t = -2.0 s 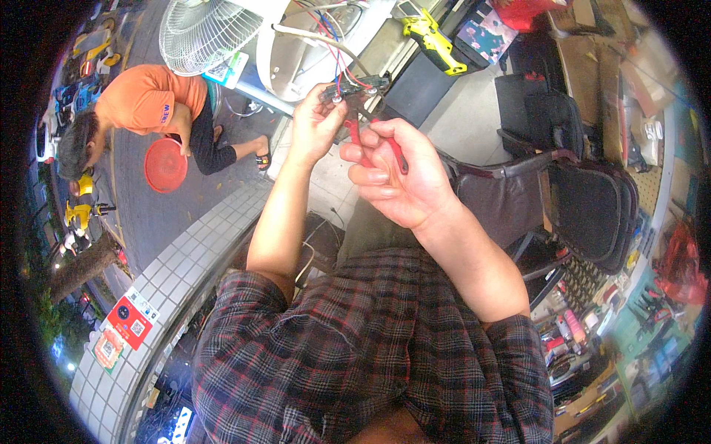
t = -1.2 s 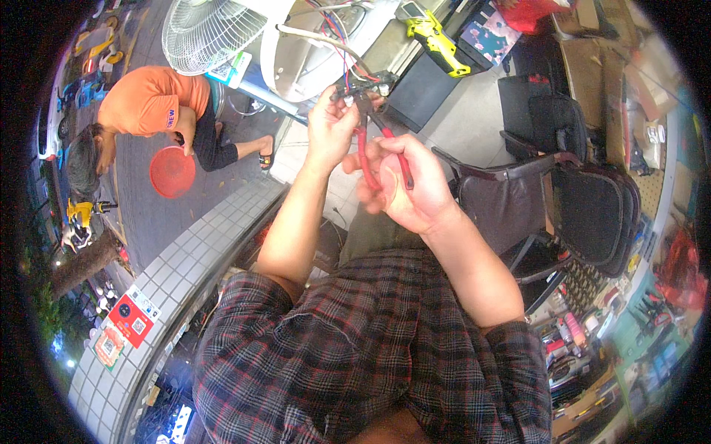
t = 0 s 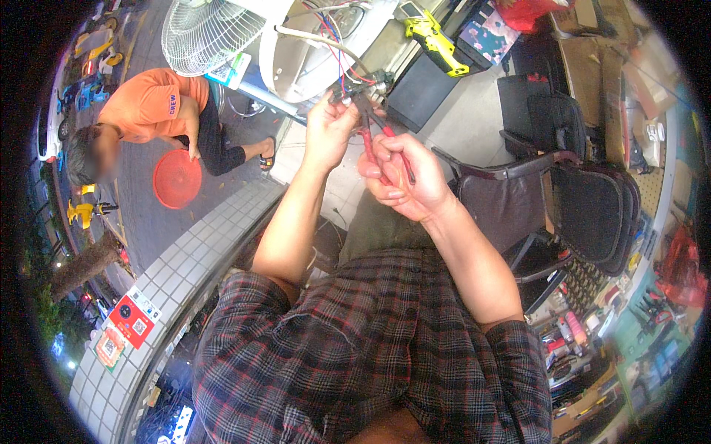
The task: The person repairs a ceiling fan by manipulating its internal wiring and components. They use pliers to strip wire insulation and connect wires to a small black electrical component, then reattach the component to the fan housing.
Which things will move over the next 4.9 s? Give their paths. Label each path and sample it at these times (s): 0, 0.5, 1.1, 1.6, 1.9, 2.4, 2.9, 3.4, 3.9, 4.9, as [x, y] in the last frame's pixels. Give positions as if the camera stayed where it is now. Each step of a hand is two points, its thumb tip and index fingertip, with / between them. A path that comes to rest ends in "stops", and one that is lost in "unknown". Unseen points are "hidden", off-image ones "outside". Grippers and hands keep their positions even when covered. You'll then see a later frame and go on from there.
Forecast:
red-handled cutting pliers: [373, 124] [358, 175] [349, 133] [328, 112] stops
wired black fan switch: [360, 88] [338, 101] [351, 76] stops
small white button cap: [347, 101] [326, 114] [314, 135] [333, 127] [332, 125] [334, 125] [378, 168] [447, 209] [388, 247] [326, 269]
small white button cap: hidden hidden [381, 43] [381, 43] [385, 54] [391, 72] [408, 168] [491, 214] [423, 255] [318, 278]
left hand: [359, 103]/[366, 90] [332, 111]/[332, 101] [323, 139]/[317, 130] [340, 132]/[329, 122] [340, 129]/[328, 119] [341, 132]/[332, 120] [383, 176]/[378, 157] [447, 218]/[446, 204] [395, 254]/[382, 239] [332, 271]/[319, 269]
right hand: [391, 136]/[390, 158] [370, 195]/[355, 213] [366, 166]/[368, 150] [392, 56]/[400, 40] [380, 47]/[391, 42] [393, 76]/[400, 73] [415, 169]/[410, 147] [479, 209]/[476, 190] [427, 246]/[415, 227] [330, 251]/[322, 258]

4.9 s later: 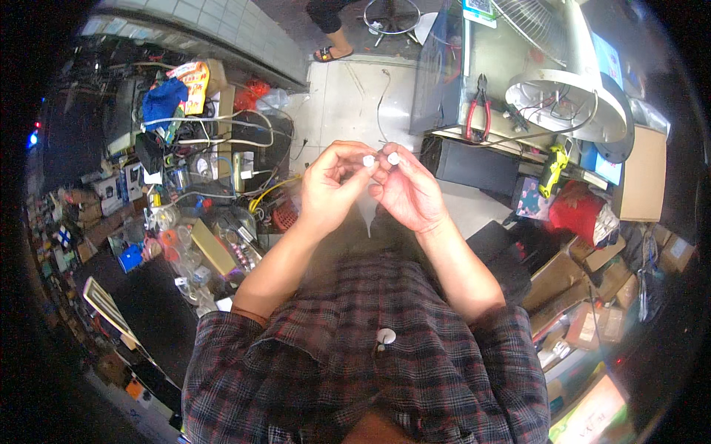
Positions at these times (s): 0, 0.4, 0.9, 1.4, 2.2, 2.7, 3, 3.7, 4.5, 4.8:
small white button cap: [369, 161] [325, 186] [287, 259] [256, 281] [251, 287] [248, 290] hidden hidden hidden hidden
small white button cap: [393, 159] [333, 183] [278, 252] [249, 265] [261, 258] [244, 263] [233, 266] hidden hidden hidden
switch with pink buttons: hidden [241, 256] [241, 256] [241, 256] [240, 259] [237, 270] [235, 271] [236, 280] stops
metal-framed push-button switch: hidden hidden hidden hidden [254, 248] [254, 248] [254, 248] [254, 248] [250, 253] [242, 254]
left hand: [369, 168]/[366, 154] [333, 194]/[322, 181] [293, 263]/[286, 258] [260, 279]/[259, 274] [242, 265]/[249, 266] [244, 277]/[250, 277] [243, 281]/[248, 276] [242, 285]/[249, 281] stops
right hand: [405, 157]/[386, 151] [352, 174]/[338, 176] [294, 239]/[290, 241] [255, 252]/[254, 255] [263, 248]/[263, 249] [246, 249]/[249, 246] [239, 239]/[235, 253] [259, 250]/[258, 246] [255, 248]/[257, 240] [245, 246]/[248, 238]

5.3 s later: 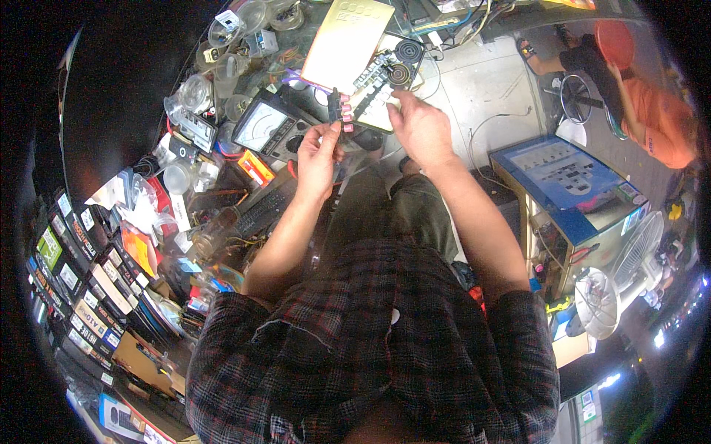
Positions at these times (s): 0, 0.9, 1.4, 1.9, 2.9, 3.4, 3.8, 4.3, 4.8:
switch with pink buttons: [339, 111] [341, 115] [353, 110] [396, 111] hidden hidden hidden hidden hidden
black switch with white buttons: [377, 103] [381, 110] [422, 116] [481, 170] [579, 280] [576, 293] [572, 267] [574, 272] [580, 270]
left hand: [335, 124]/[337, 131] [335, 129]/[335, 135] [349, 114]/[338, 108] [423, 147]/[423, 149] [535, 243]/[529, 223] [547, 245]/[529, 238] [551, 212]/[539, 221] [554, 220]/[549, 226] [557, 222]/[551, 225]
right hand: [392, 103]/[398, 93] [395, 116]/[403, 110] [428, 126]/[431, 122] [451, 159]/[458, 140] [532, 235]/[527, 230] [538, 253]/[535, 246] [536, 260]/[538, 249] [573, 261]/[574, 260] [572, 262]/[571, 264]

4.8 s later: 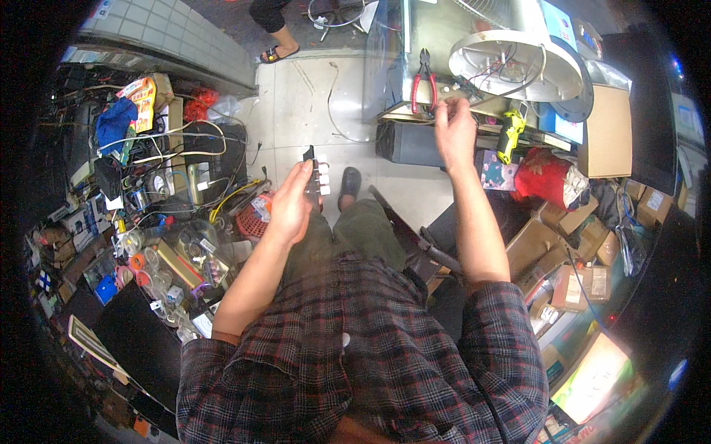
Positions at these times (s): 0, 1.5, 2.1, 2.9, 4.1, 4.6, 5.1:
red-handled cutting pliers: [424, 77] [345, 185] [337, 202] [328, 197] [328, 195] [336, 188] [326, 191]
black switch with white buttons: [315, 178] [292, 164] [299, 169] stops
left hand: [305, 164]/[319, 164] [301, 170]/[289, 150] [310, 179]/[295, 156] [307, 182]/[297, 164] [304, 185]/[295, 171] [303, 183]/[296, 171] [304, 176]/[295, 169]
right hand: [437, 102]/[449, 101] [346, 200]/[354, 197] [341, 215]/[341, 223] [332, 212]/[344, 217] [332, 209]/[340, 213] [342, 200]/[349, 204] [327, 201]/[336, 210]

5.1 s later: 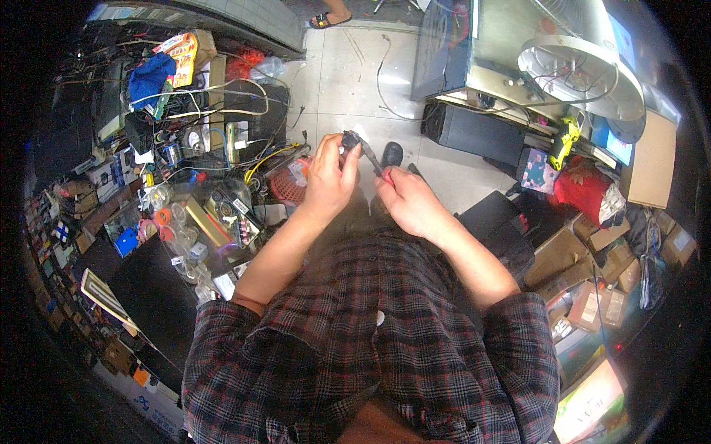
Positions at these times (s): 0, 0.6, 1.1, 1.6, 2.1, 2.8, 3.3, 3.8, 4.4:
red-handled cutting pliers: [379, 168] [384, 164] [379, 166] [393, 171] [380, 140] [366, 139] [361, 142] [363, 144] [366, 157]
black switch with white buttons: [351, 141] [351, 141] [346, 138] [329, 133] [324, 128] [324, 131] [326, 136] [330, 138] [336, 153]
left hand: [356, 149]/[347, 140] [351, 154]/[349, 133] [349, 150]/[343, 131] [320, 130]/[354, 114] [321, 126]/[353, 110] [324, 130]/[355, 118] [328, 134]/[356, 123] [326, 135]/[351, 129] [335, 124]/[353, 145]
right hand: [378, 178]/[385, 189] [383, 176]/[387, 182] [378, 181]/[382, 185] [385, 191]/[386, 197] [395, 162]/[399, 149] [381, 175]/[390, 148] [379, 165]/[391, 150] [373, 154]/[386, 150] [380, 177]/[390, 160]

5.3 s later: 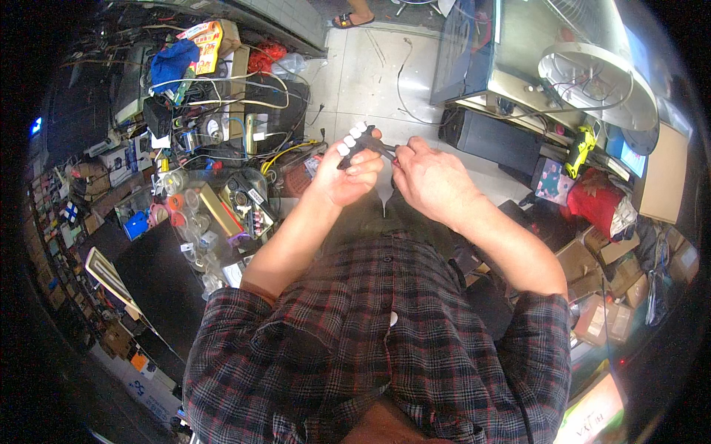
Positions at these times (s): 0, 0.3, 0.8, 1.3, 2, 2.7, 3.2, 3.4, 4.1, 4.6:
red-handled cutting pliers: [390, 153] [402, 147] [511, 81] [511, 69] stops
black switch with white buttons: [354, 143] [357, 140] [374, 135] [382, 128] [389, 174] [384, 193] [382, 172] [387, 178] [378, 166] [383, 161]
left hand: [358, 131]/[377, 132] [358, 127]/[375, 131] [368, 109]/[375, 105] [374, 117]/[375, 104] [395, 152]/[384, 149] [381, 168]/[365, 183] [383, 147]/[385, 163] [385, 155]/[397, 170] [374, 140]/[388, 152] [375, 133]/[385, 152]
right hand: [398, 167]/[409, 162] [410, 163]/[421, 158] [504, 92]/[517, 85] [488, 89]/[508, 81] [389, 180]/[395, 160] [380, 189]/[376, 188] [391, 153]/[381, 161] [390, 165]/[381, 174] [393, 147]/[374, 152] [398, 139]/[374, 142]

